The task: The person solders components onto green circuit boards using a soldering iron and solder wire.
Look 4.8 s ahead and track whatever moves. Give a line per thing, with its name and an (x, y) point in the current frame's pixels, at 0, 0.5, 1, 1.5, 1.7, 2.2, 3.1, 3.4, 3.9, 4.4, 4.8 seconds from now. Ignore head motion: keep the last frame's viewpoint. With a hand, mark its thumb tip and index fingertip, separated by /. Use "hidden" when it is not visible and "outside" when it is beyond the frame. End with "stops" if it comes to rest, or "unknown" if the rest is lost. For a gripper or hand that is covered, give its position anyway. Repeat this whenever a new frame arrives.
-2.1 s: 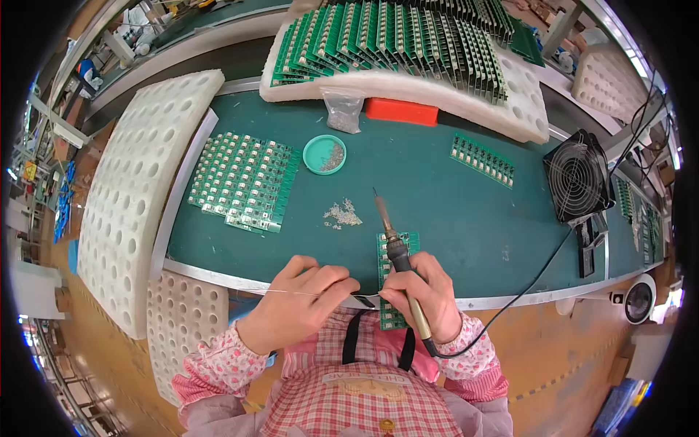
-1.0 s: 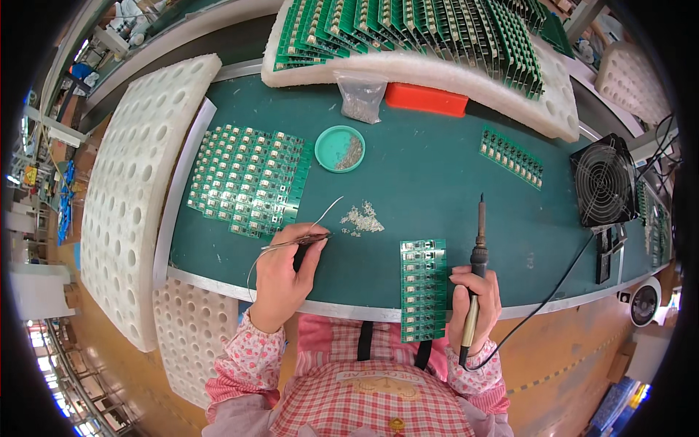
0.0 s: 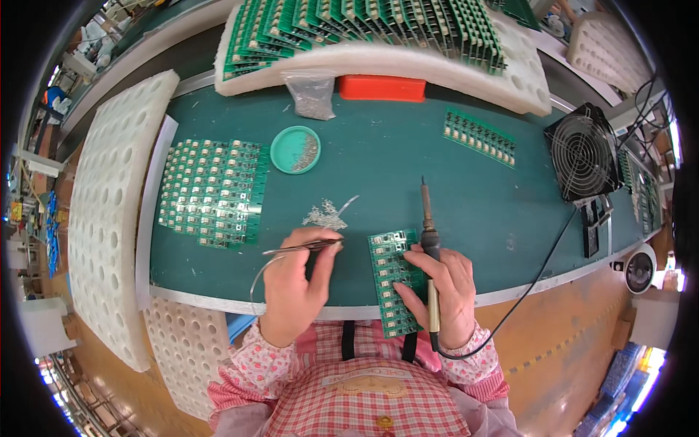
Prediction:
soldering iron: (431, 258) (430, 255) (444, 256) (443, 259) (445, 261) (472, 277) (462, 287) (452, 285) (432, 296) (442, 285) (430, 258)
metal tweezers: (308, 247) (346, 246) (343, 252) (344, 252) (345, 253) (348, 252) (351, 253) (352, 254) (356, 253) (353, 251) (300, 243)
thin solder wire: (297, 247) (331, 249) (330, 254) (331, 255) (331, 256) (333, 255) (334, 257) (334, 257) (335, 257) (334, 256) (287, 250)
left hand: (332, 248)/(331, 238) (361, 250)/(362, 240) (360, 253)/(362, 242) (360, 253)/(364, 241) (360, 253)/(364, 240) (363, 249)/(366, 239) (363, 249)/(366, 239) (365, 252)/(369, 238) (366, 252)/(371, 237) (367, 251)/(371, 236) (325, 244)/(323, 234)
right hand: (401, 285)/(412, 253) (401, 282)/(414, 245) (410, 276)/(426, 248) (410, 277)/(425, 251) (415, 275)/(427, 252) (475, 284)/(473, 266) (446, 281)/(443, 277) (431, 277)/(432, 275) (414, 287)/(416, 284) (420, 288)/(430, 275) (402, 278)/(422, 240)

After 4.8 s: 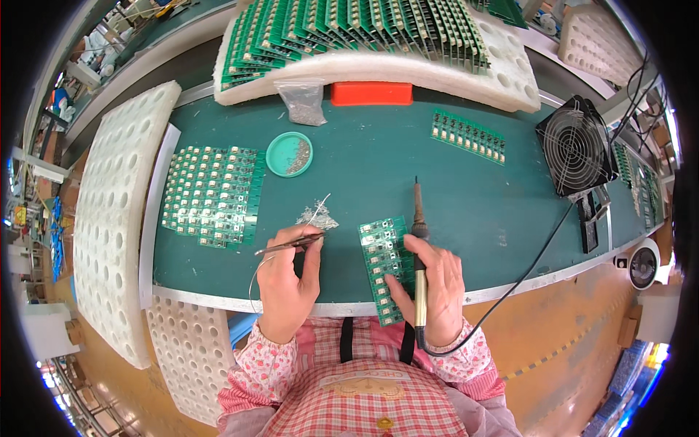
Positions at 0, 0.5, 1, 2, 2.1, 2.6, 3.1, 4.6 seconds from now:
soldering iron: (419, 256) (434, 258) (435, 259) (433, 260) (432, 260) (430, 260) (430, 262) (442, 285)
metal tweezers: (293, 244) (298, 240) (305, 240) (315, 246) (328, 247) (342, 254) stops
thin solder wire: (281, 250) (279, 247) (284, 249) (298, 250) (311, 251) (323, 259) stops
left hand: (317, 244)/(315, 235) (312, 239)/(311, 231) (316, 240)/(316, 231) (330, 245)/(331, 236) (347, 251)/(346, 239) (356, 255)/(357, 242) stops
right hand: (393, 277)/(409, 237) (402, 272)/(424, 239) (404, 273)/(426, 241) (403, 274)/(423, 241) (402, 273)/(423, 241) (402, 275)/(422, 241) (400, 275)/(420, 243) (424, 277)/(423, 275)

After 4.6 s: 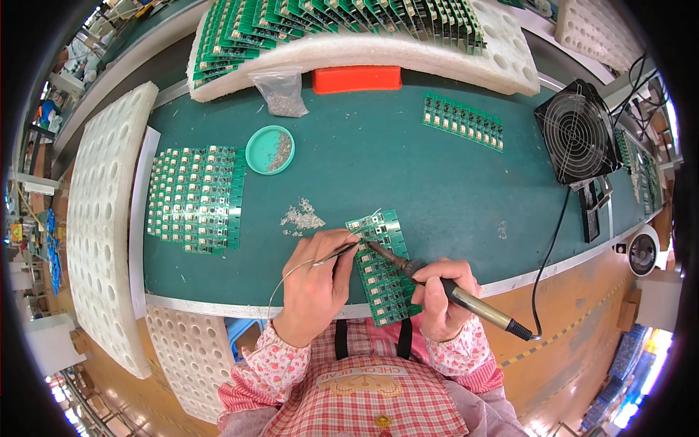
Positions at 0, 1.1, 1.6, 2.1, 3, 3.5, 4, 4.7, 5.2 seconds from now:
soldering iron: (440, 284) (429, 293) (437, 277) (448, 281) (448, 281) (449, 282) (446, 282) (448, 284) (454, 293)
metal tweezers: (336, 252) (339, 252) (336, 250) (276, 238) (291, 239) (317, 257) (333, 263) stops
thin solder wire: (315, 259) (316, 259) (312, 259) (262, 247) (271, 248) (299, 262) (314, 268) stops
left hand: (350, 251)/(352, 238) (349, 251)/(351, 241) (349, 251)/(349, 240) (295, 235)/(294, 228) (305, 237)/(304, 230) (337, 258)/(335, 249) (349, 259)/(351, 252) stops
right hand: (421, 276)/(420, 274) (403, 284)/(406, 281) (415, 273)/(424, 262) (426, 276)/(435, 264) (429, 281)/(439, 267) (427, 274)/(436, 264) (424, 276)/(432, 264) (425, 279)/(435, 269) (447, 301)/(442, 287)

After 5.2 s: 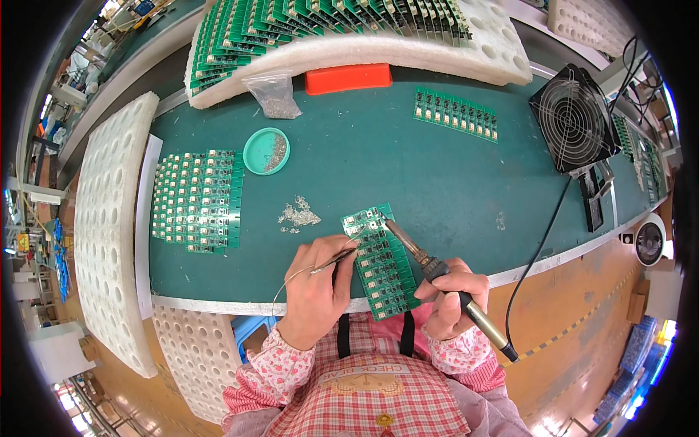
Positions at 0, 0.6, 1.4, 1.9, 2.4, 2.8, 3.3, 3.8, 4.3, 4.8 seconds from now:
soldering iron: (450, 285) (446, 289) (427, 293) (450, 293) (410, 261) (418, 251) (422, 256) stops
green circuit board panel: (381, 262) (381, 262) (381, 262) (381, 262) (378, 261) (376, 249) stops
metal tweezers: (334, 260) (335, 260) (338, 260) (338, 260) (314, 260) (284, 239) (291, 236) stops
thin solder wire: (313, 265) (313, 267) (314, 267) (314, 267) (298, 268) (269, 249) stops
left hand: (346, 255)/(349, 246) (346, 255)/(349, 244) (348, 256)/(351, 245) (348, 256)/(351, 247) (339, 256)/(338, 246) (302, 236)/(299, 226) (301, 234)/(299, 223) (302, 234)/(300, 225) stops
right hand: (443, 294)/(438, 279) (441, 298)/(437, 286) (407, 287)/(408, 284) (430, 288)/(431, 281) (385, 281)/(396, 245) (389, 264)/(404, 233) (393, 266)/(410, 238) stops

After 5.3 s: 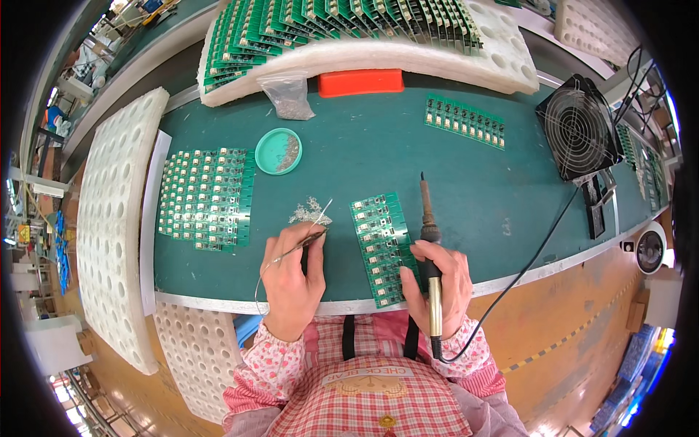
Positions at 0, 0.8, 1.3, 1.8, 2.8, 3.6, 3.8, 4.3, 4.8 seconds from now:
soldering iron: (433, 260) (429, 262) (429, 262) (455, 283) (451, 287) (429, 293) (429, 293) (453, 293) (445, 274)
metal tweezers: (304, 244) (341, 255) (339, 257) (340, 258) (344, 257) (348, 256) (348, 257) (345, 257) (297, 245)
thin solder wire: (283, 253) (319, 262) (318, 263) (318, 264) (319, 264) (322, 264) (322, 263) (320, 263) (281, 253)
left hand: (313, 237)/(316, 231) (356, 254)/(359, 239) (354, 254)/(359, 238) (351, 252)/(357, 241) (354, 254)/(359, 241) (356, 254)/(362, 239) (357, 253)/(363, 240) (357, 255)/(361, 238) (320, 245)/(318, 239)
right hand: (403, 270)/(422, 242) (402, 270)/(419, 244) (401, 271)/(420, 244) (446, 293)/(445, 278) (436, 287)/(434, 280) (406, 288)/(410, 284) (406, 286)/(410, 281) (430, 286)/(434, 280) (422, 268)/(429, 257)

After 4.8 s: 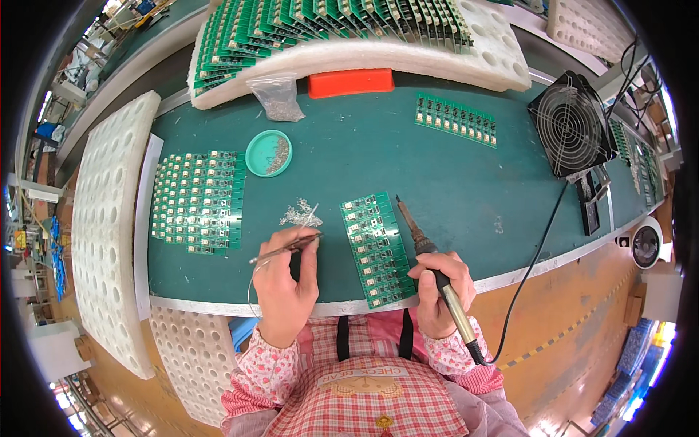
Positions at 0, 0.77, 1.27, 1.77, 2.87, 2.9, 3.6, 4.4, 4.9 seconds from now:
soldering iron: (438, 274) (441, 275) (442, 274) (442, 274) (441, 279) (441, 279) (450, 297) (448, 302) (436, 296)
metal tweezers: (289, 247) (293, 236) (292, 239) (293, 238) (333, 266) (334, 266) (335, 268) stops
thin solder wire: (273, 256) (273, 248) (272, 249) (273, 248) (311, 273) stops
left hand: (312, 247)/(310, 240) (308, 238)/(305, 230) (306, 235)/(305, 227) (305, 236)/(304, 227) (344, 262)/(351, 253) (345, 262)/(351, 253) stops
right hand: (415, 268)/(422, 257) (420, 270)/(427, 259) (421, 271)/(426, 260) (421, 271)/(426, 260) (416, 270)/(425, 260) (416, 270)/(425, 260) (444, 305)/(440, 291) (437, 311)/(436, 297) (417, 290)/(417, 286)

